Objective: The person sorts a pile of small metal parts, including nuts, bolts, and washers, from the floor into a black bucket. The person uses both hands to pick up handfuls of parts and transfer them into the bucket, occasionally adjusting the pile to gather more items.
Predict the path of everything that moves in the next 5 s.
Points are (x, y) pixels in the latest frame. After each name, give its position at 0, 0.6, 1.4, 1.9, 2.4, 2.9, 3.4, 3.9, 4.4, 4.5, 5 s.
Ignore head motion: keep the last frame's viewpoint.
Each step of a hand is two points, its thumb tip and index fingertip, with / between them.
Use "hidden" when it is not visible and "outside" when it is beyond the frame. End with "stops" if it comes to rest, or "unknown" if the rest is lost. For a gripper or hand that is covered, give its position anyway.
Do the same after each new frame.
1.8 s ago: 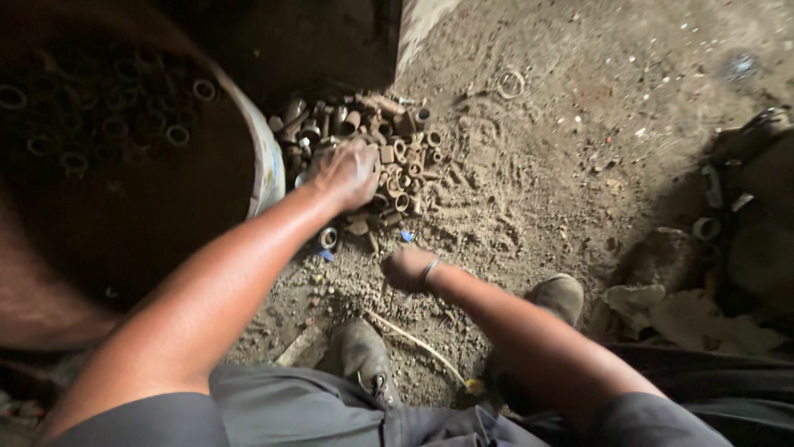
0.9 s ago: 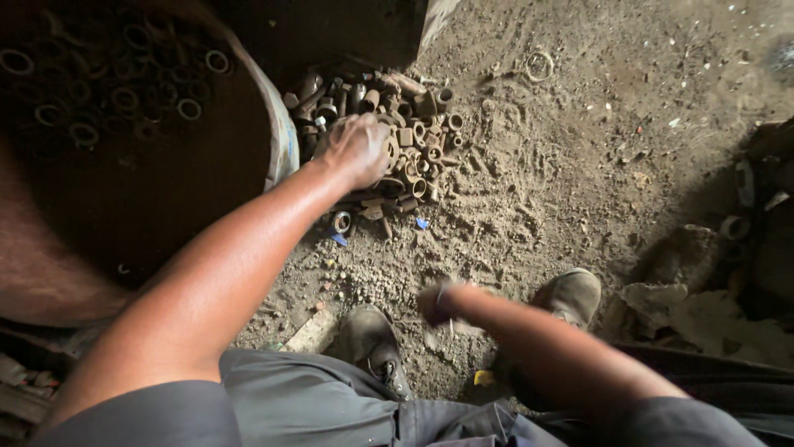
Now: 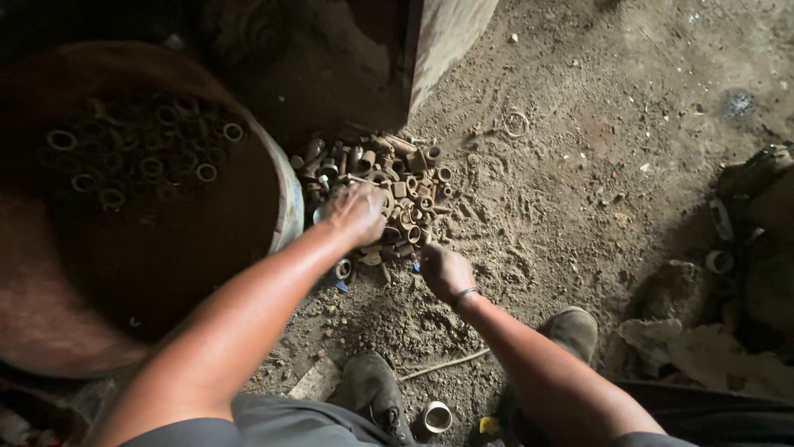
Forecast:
black bucket: hidden hidden hidden hidden (767, 39) (767, 39) (628, 107) (584, 116) stops
left hand: (364, 215)/(364, 216) (366, 215)/(363, 213) (364, 200)/(360, 205) (368, 206)/(365, 202) (373, 202)/(367, 200) (350, 182)/(350, 163) (339, 185)/(343, 164) (356, 173)/(349, 146) (384, 162)/(376, 117) (384, 167)/(379, 122) (389, 167)/(387, 143)
right hand: (425, 256)/(423, 259) (435, 261)/(438, 240) (439, 259)/(441, 246) (432, 257)/(435, 250) (418, 254)/(417, 259) (436, 226)/(438, 232) (543, 153)/(558, 148) (443, 174)/(446, 163) (398, 159)/(418, 125) (396, 162)/(411, 124) (402, 179)/(406, 142)

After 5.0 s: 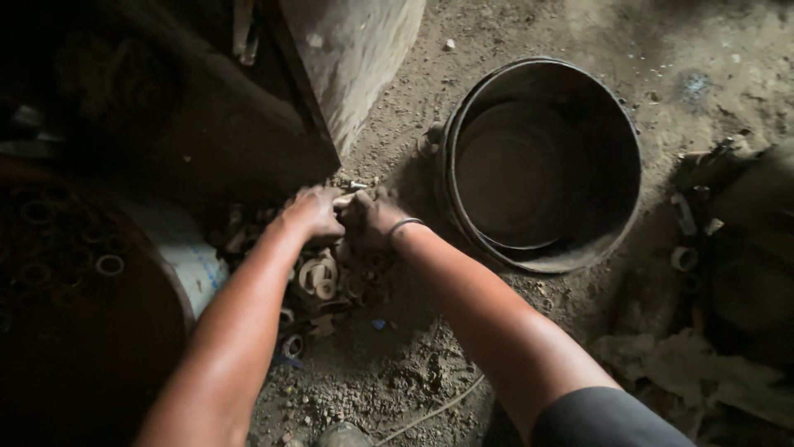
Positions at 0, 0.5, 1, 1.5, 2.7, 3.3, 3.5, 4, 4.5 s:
handful of rusty metal parts: (349, 205) (354, 231) (362, 246) (363, 264) (372, 268) (529, 230) (505, 190) (498, 193) (498, 193)
left hand: (339, 228)/(335, 200) (345, 257)/(345, 235) (344, 275)/(345, 257) (344, 278)/(347, 266) (373, 269)/(365, 258) (521, 241)/(527, 208) (434, 208)/(439, 186) (346, 199)/(357, 173) (341, 226)/(336, 218)
right hand: (355, 238)/(357, 195) (350, 263)/(363, 229) (366, 229)/(358, 245) (367, 244)/(367, 251) (375, 265)/(362, 258) (540, 224)/(514, 216) (524, 200)/(503, 193) (382, 253)/(393, 247) (361, 250)/(353, 248)

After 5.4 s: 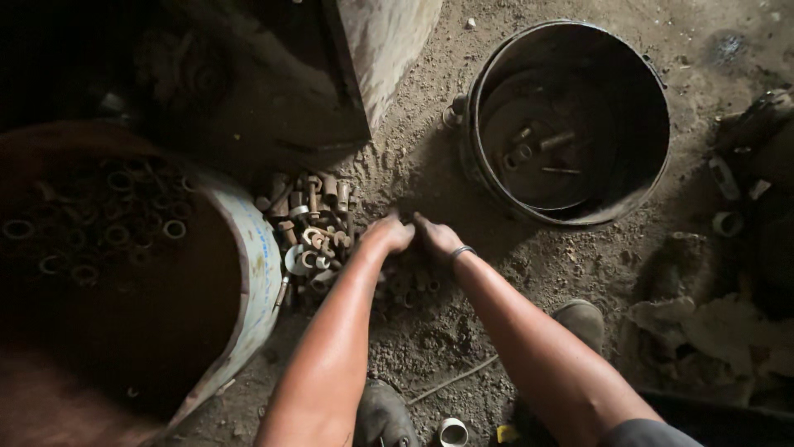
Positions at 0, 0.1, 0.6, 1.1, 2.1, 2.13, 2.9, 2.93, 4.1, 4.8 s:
handful of rusty metal parts: (412, 238) (414, 239) (431, 245) (445, 238) (607, 168) (601, 170) (555, 168) stops
left hand: (412, 225)/(394, 213) (413, 226)/(396, 215) (431, 227)/(410, 220) (443, 223)/(440, 212) (453, 154)/(447, 139) (423, 153)/(415, 141) (370, 198)/(332, 165) (374, 202)/(336, 169) (447, 263)/(436, 256) (469, 259)/(465, 250)
right hand: (417, 214)/(416, 231) (417, 213)/(414, 232) (433, 212)/(402, 232) (447, 214)/(420, 222) (645, 139)/(628, 134) (644, 132)/(630, 127) (434, 249)/(416, 271) (433, 249)/(416, 269) (442, 246)/(419, 263) (456, 227)/(426, 240)

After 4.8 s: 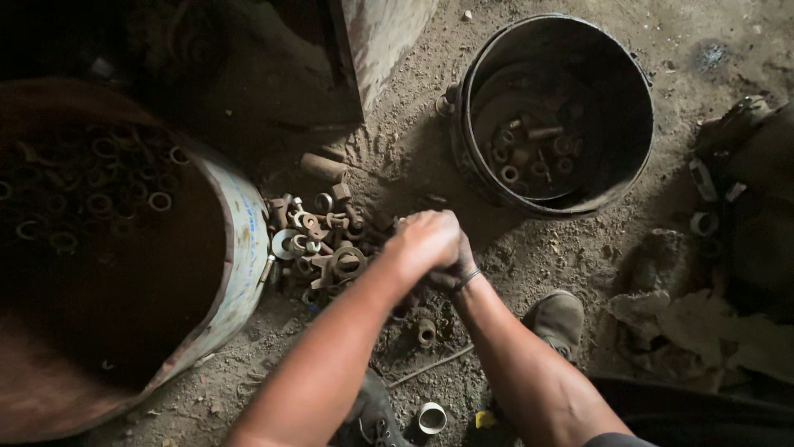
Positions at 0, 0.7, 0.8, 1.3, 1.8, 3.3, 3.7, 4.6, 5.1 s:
handful of rusty metal parts: (434, 248) (448, 209) (494, 185) (579, 162) (543, 135) (543, 135) (543, 135) (543, 135) hidden
handful of rusty metal parts: hidden hidden hidden hidden hidden (407, 238) (419, 249) (451, 193) (569, 162)
left hand: (452, 245)/(448, 237) (351, 152)/(348, 153) (331, 157)/(327, 151) (349, 188)/(332, 141) (353, 193)/(318, 156) (409, 229)/(385, 224) (422, 240)/(393, 233) (471, 196)/(459, 196) (575, 159)/(571, 138)
right hand: (441, 215)/(411, 228) (461, 181)/(442, 187) (502, 160)/(493, 165) (622, 137)/(584, 156) (400, 230)/(407, 206) (406, 213)/(385, 231) (424, 223)/(400, 237) (476, 184)/(440, 190) (594, 151)/(571, 147)

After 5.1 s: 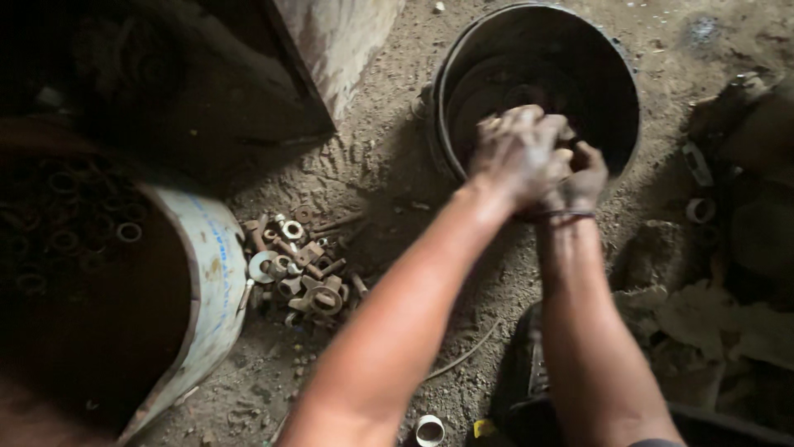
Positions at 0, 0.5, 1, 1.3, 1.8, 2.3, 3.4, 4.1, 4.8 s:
handful of rusty metal parts: (556, 149) (533, 151) (533, 151) (533, 151) (533, 151) (533, 151) (533, 151) hidden hidden
handful of rusty metal parts: hidden hidden hidden hidden hidden (372, 261) (450, 219) (528, 180) (497, 178)
left hand: (556, 151)/(552, 128) (307, 180)/(294, 159) (285, 149)/(282, 139) (316, 177)/(317, 172) (344, 251)/(342, 241) (346, 252)/(347, 246) (394, 169)/(389, 164) (301, 237)/(258, 206) (309, 248)/(291, 241)
right hand: (577, 139)/(555, 136) (398, 191)/(403, 178) (394, 217)/(393, 198) (391, 210)/(404, 208) (382, 276)/(379, 268) (384, 288)/(382, 276) (469, 196)/(449, 200) (554, 162)/(534, 153) (357, 275)/(378, 294)

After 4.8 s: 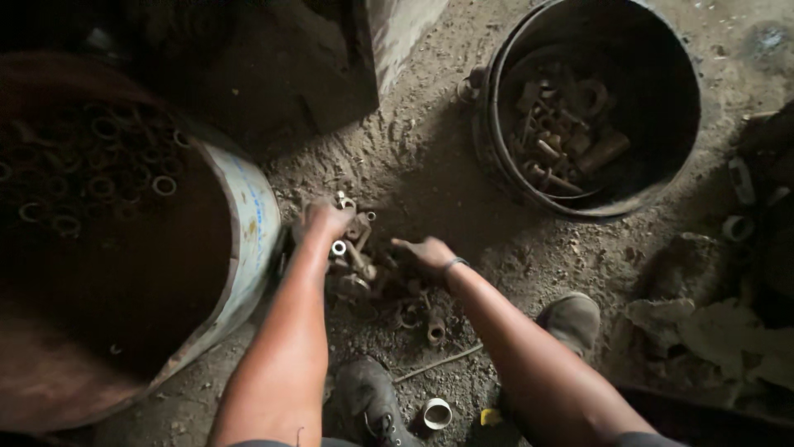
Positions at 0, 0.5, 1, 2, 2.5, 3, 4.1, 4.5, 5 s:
handful of rusty metal parts: (363, 248) (392, 231) (423, 241) (422, 245) (507, 133) (587, 135) (562, 144) stops
handful of rusty metal parts: hidden hidden hidden hidden hidden (378, 269) (366, 241) (365, 249) (378, 242)
left hand: (352, 210)/(333, 202) (396, 214)/(386, 204) (422, 208)/(414, 215) (430, 193)/(423, 208) (605, 135)/(593, 135) (415, 130)/(393, 110) (367, 227)/(356, 230) (360, 221)/(351, 231) (372, 222)/(370, 220)
right hand: (397, 242)/(413, 263) (409, 212)/(392, 229) (431, 225)/(411, 241) (427, 218)/(425, 228) (566, 149)/(531, 152) (634, 109)/(589, 121) (365, 258)/(378, 240) (372, 243)/(375, 242) (388, 214)/(379, 234)

